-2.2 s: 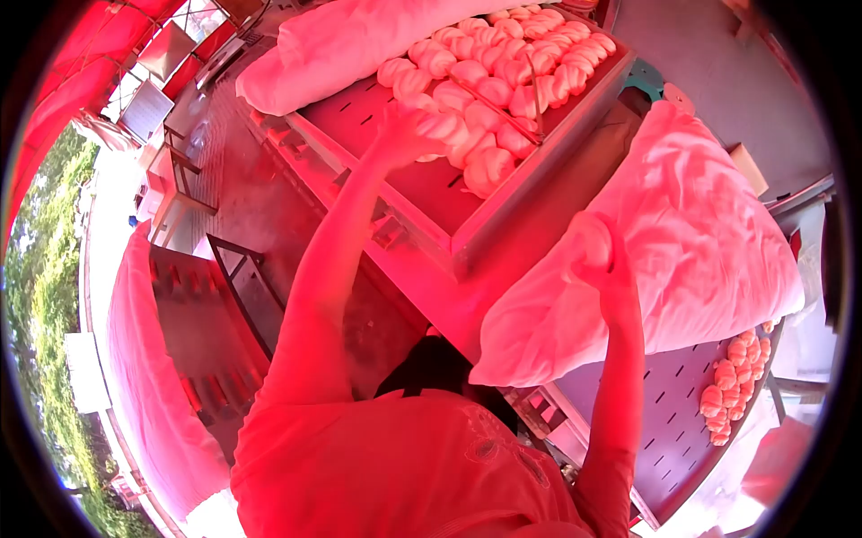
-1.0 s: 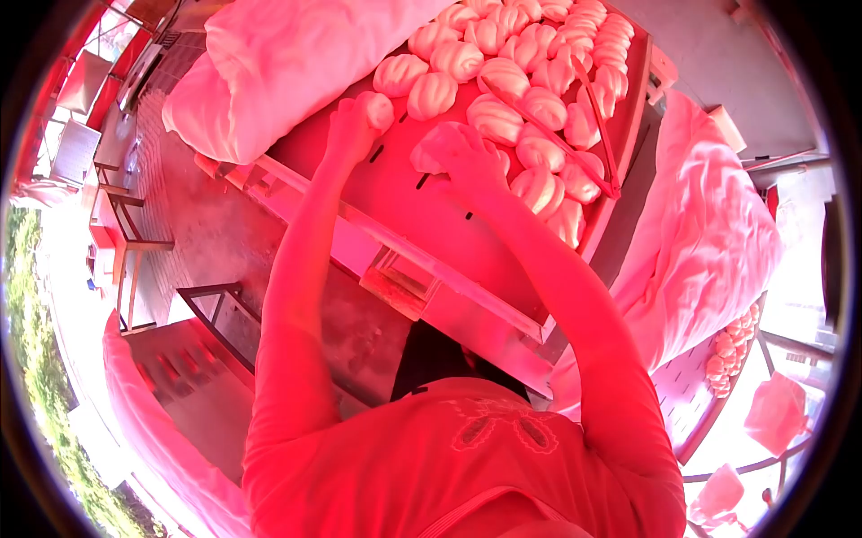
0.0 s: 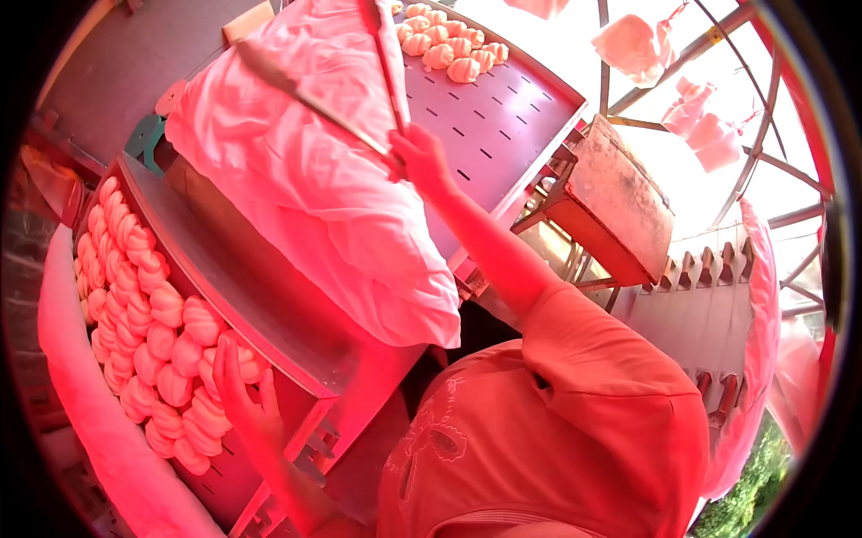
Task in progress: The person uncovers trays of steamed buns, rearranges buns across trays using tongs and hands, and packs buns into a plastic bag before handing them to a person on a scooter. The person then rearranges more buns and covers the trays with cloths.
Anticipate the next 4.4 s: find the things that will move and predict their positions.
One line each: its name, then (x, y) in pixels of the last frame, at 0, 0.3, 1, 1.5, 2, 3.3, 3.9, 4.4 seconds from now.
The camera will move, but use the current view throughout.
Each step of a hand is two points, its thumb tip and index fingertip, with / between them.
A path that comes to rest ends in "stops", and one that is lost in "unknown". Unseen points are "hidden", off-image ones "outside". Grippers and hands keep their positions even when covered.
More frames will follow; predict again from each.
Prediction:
metal tongs: (370, 114) (607, 191) (632, 178) stops
twisted steamed bun: (438, 56) (438, 56) (438, 56) (448, 53) (456, 84) (444, 87) stops
twisted steamed bun: (463, 70) (463, 70) (463, 70) (464, 70) (472, 85) (467, 85) stops
twisted steamed bun: (482, 61) (482, 61) (482, 61) (485, 57) (492, 47) (492, 47) (502, 58) (507, 69)
twisted steamed bun: (497, 52) (497, 52) (497, 52) (492, 53) (490, 82) stops
left hand: (263, 370)/(232, 341) (390, 251)/(378, 213) (478, 66)/(469, 47) (461, 77)/(453, 60) (481, 99)/(470, 78) (477, 95)/(465, 74) (480, 102)/(458, 75) (475, 109)/(458, 77)
right hand: (390, 132)/(392, 146) (611, 194)/(607, 203) (551, 95)/(548, 63) (487, 68)/(481, 56) (501, 91)/(496, 76) (486, 92)/(490, 78) (501, 60)/(492, 56) (503, 94)/(487, 66)

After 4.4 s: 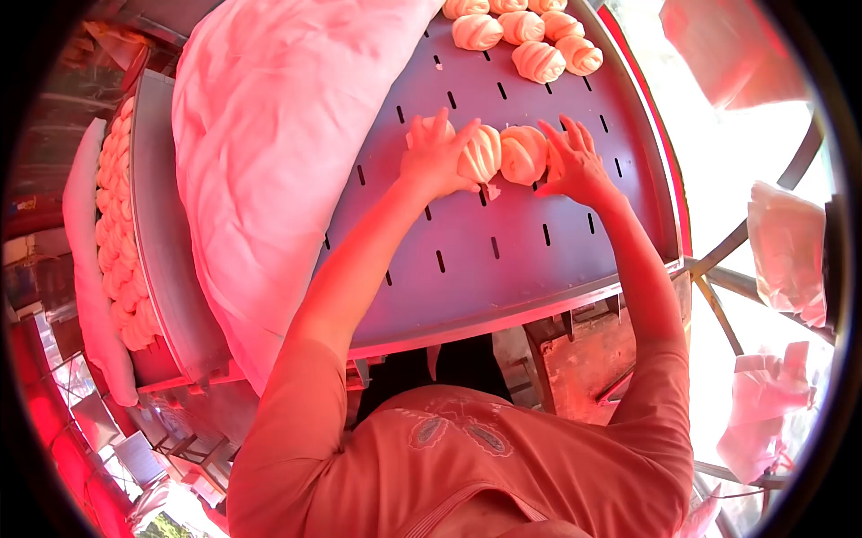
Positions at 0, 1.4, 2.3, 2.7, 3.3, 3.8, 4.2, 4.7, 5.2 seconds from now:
wrinkled white quilt: (276, 155) (276, 155) (276, 155) (276, 155) (276, 155) (276, 155) (293, 64) (287, 48) (291, 39)
twisted steamed bun: (427, 136) (139, 363) hidden hidden hidden hidden hidden hidden hidden
twisted steamed bun: (478, 153) (144, 359) hidden hidden hidden hidden hidden hidden hidden
twisted steamed bun: (556, 159) (138, 371) hidden hidden hidden hidden hidden hidden hidden
twisted steamed bun: (523, 155) (149, 359) hidden hidden hidden hidden hidden hidden hidden
twisted steamed bun: (539, 62) (539, 62) (539, 62) (539, 62) (539, 62) (502, 132) (493, 198) stops
twisted steamed bun: (579, 55) (579, 55) (579, 55) (579, 55) (564, 45) (530, 97) (541, 174) stops
twisted steamed bun: (477, 32) (477, 32) (477, 32) (477, 32) (476, 30) (468, 100) (458, 162) stops
twisted steamed bun: (521, 27) (521, 27) (521, 27) (521, 27) (521, 27) (500, 70) (489, 124) stops
twisted steamed bun: (466, 7) (466, 7) (466, 7) (466, 7) outside (461, 62) (430, 124) stops
twisted steamed bun: (562, 27) (562, 27) (562, 27) (562, 27) (551, 20) (533, 58) (531, 105) stops
twisted steamed bun: outside outside outside outside outside outside outside (512, 5) (475, 84)
twisted steamed bun: hidden hidden outside outside outside outside outside (542, 3) (496, 50)
twisted steamed bun: hidden hidden outside outside outside outside outside outside (469, 60)
left hand: (473, 189)/(478, 124) (147, 363)/(135, 350) (309, 280)/(311, 256) (372, 120)/(365, 104) (487, 1)/outside (465, 62)/(460, 49) (348, 53)/(355, 23) (307, 48)/(304, 32) (310, 49)/(307, 32)
right hand: (546, 183)/(544, 124) (157, 367)/(141, 354) (419, 213)/(455, 180) (586, 102)/(609, 100) (568, 23)/(568, 30) (534, 78)/(540, 80) (538, 12)/outside outside outside

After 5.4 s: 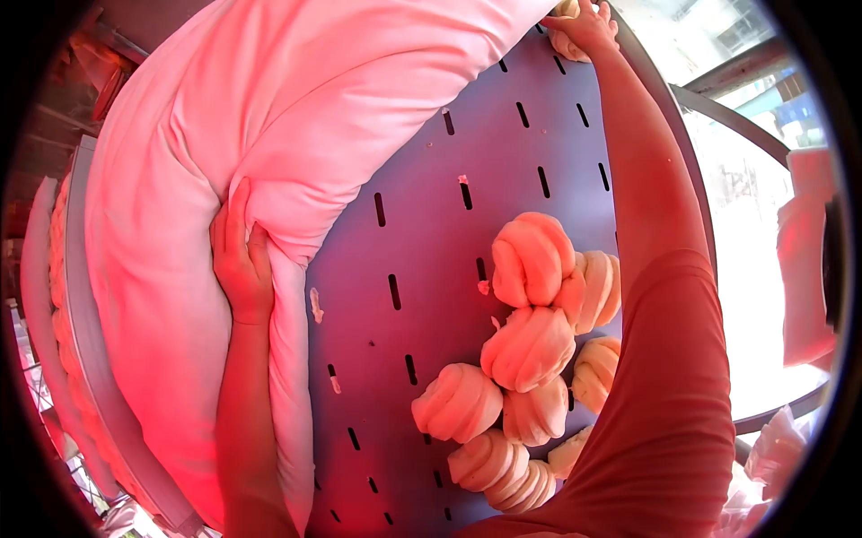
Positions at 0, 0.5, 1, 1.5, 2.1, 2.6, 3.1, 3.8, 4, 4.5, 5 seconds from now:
metal tongs: (626, 531) (626, 531) (626, 531) (626, 531) (626, 531) (626, 531) outside outside outside (594, 490) (570, 505)
wrinkled white quilt: (222, 175) (222, 183) (225, 174) (203, 216) (193, 301) (198, 402) stops
twisted steamed bun: (521, 484) (521, 484) (521, 484) (521, 484) (521, 484) (521, 484) (521, 484) (521, 484) (521, 484) (509, 505) outside
twisted steamed bun: (571, 453) (571, 453) (571, 453) (571, 453) (571, 453) (571, 453) (571, 453) (571, 453) (571, 453) (558, 485) (526, 520)
twisted steamed bun: (571, 40) (585, 52) (568, 126) (490, 255) (392, 404) stops
twisted steamed bun: (568, 9) (568, 9) (567, 36) (459, 167) (331, 376) stops
left hand: (255, 221)/(245, 185) (256, 225)/(246, 186) (260, 221)/(249, 185) (265, 214)/(257, 183) (290, 325)/(261, 260) outside outside outside outside (518, 506)/(535, 507) outside
right hand: (540, 18)/outside (566, 35)/(576, 40) (548, 33)/(578, 7) (446, 213)/(434, 153) (597, 514)/(606, 499) outside outside outside outside (600, 529)/(617, 510) (588, 535)/(604, 528)

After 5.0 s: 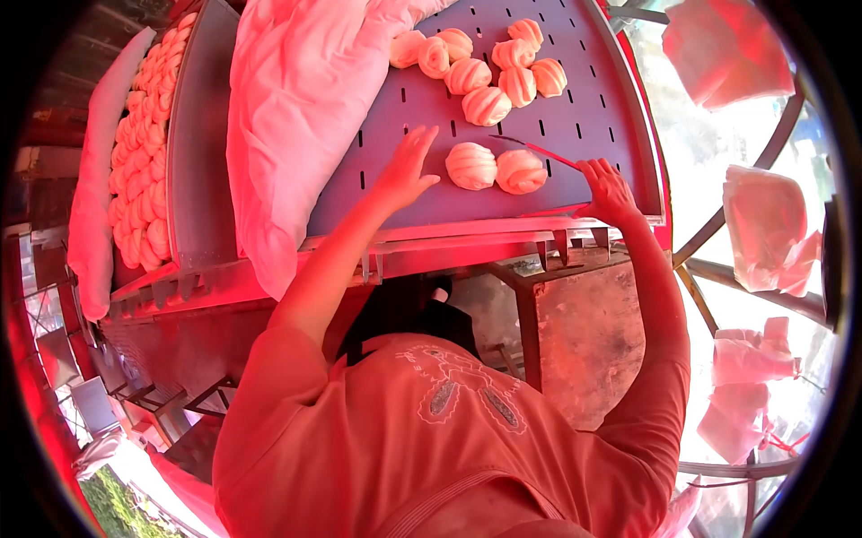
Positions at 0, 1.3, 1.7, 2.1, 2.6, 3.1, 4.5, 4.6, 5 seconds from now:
metal tongs: (552, 164) (148, 219) (116, 259) (109, 257) (357, 138) (488, 135) hidden hidden (579, 156)
smooth white quilt: (94, 182) (94, 182) (78, 267) (85, 260) (95, 220) stops
twisted steamed bun: (471, 165) (117, 231) (108, 265) (116, 269) stops
twisted steamed bun: (520, 171) (140, 227) (118, 257) (125, 264) stops
twisted steamed bun: (486, 105) hidden hidden hidden hidden (479, 107) (436, 140) (413, 139) (393, 147)
twisted steamed bun: (517, 86) (517, 86) (517, 86) (517, 86) (517, 86) (517, 86) (519, 87) (517, 88) (434, 150)
left hand: (435, 179)/(435, 129) (105, 294)/(90, 290) (73, 281)/(67, 273) (76, 285)/(69, 277) (119, 275)/(105, 262) (234, 260)/(232, 241) (450, 147)/(450, 139) (426, 147)/(423, 151) (410, 165)/(401, 134)
right hand: (581, 210)/(583, 163) (148, 241)/(140, 221) (123, 254)/(114, 243) (116, 268)/(114, 253) (335, 203)/(373, 214) (484, 183)/(506, 182) (524, 97)/(522, 64) (520, 93)/(517, 58) (438, 165)/(461, 122)

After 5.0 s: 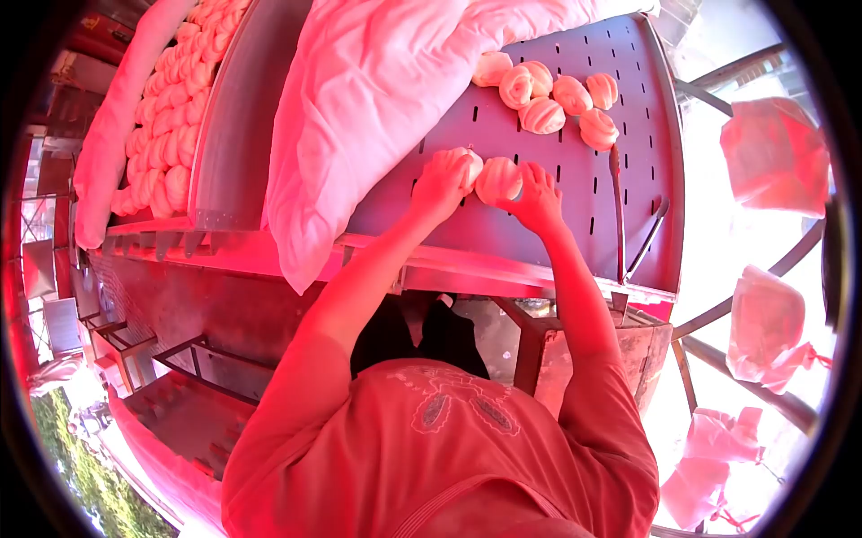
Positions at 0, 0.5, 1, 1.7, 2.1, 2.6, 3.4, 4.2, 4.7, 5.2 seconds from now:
metal tongs: (630, 229) (643, 225) (524, 188) (428, 132) (144, 177) (104, 186) (109, 180) (126, 157) (180, 187) (113, 147)
smooth white quilt: (114, 121) (114, 121) (114, 121) (114, 121) (114, 121) (114, 121) (133, 119) (145, 109) (190, 113) (190, 113)
twisted steamed bun: (462, 168) (469, 171) (457, 176) (381, 76) (135, 144) (106, 173) (117, 178) (117, 178) hidden hidden
twisted steamed bun: (498, 182) (499, 181) (499, 181) (439, 102) (170, 138) (118, 163) (119, 180) (103, 188) hidden hidden
left hand: (471, 189)/(472, 157) (464, 185)/(468, 144) (386, 204)/(380, 166) (217, 272)/(195, 245) (111, 271)/(97, 261) (94, 231)/(82, 218) (55, 194)/(48, 187) (54, 170)/(56, 164) (114, 209)/(118, 185) (114, 228)/(106, 209)
right hand: (497, 198)/(531, 162) (624, 235)/(655, 234) (560, 212)/(558, 178) (493, 177)/(499, 143) (192, 172)/(185, 144) (126, 170)/(122, 152) (127, 172)/(124, 155) (153, 197)/(163, 185) (200, 195)/(218, 189) (140, 173)/(150, 134)

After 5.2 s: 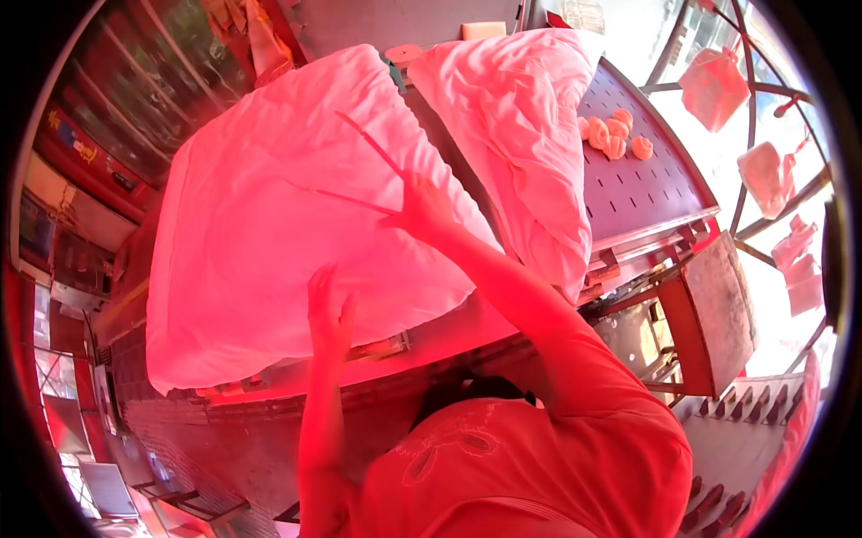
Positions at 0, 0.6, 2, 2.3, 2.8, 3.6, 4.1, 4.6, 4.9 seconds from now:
metal tongs: (364, 175) (397, 204) hidden hidden hidden hidden hidden hidden hidden
wrinkled white quilt: (519, 141) (525, 122) (710, 184) stops
thin plastic bag: hidden hidden (796, 246) (799, 258) (787, 287) (761, 430) (706, 491) (675, 510) (685, 506)
left hand: (354, 292)/(340, 263) (485, 298)/(475, 272) (715, 232)/(715, 229) (769, 267)/(766, 269) (792, 281)/(793, 282) (770, 414)/(781, 426) (701, 491)/(699, 488) (679, 508)/(680, 502) (673, 507)/(684, 500)
right hand: (383, 224)/(407, 173) (505, 145)/(512, 132) (773, 279)/(766, 271) (799, 262)/(797, 262) (785, 327)/(777, 311) (751, 447)/(750, 449) (688, 519)/(687, 517) outside (667, 520)/(662, 517)

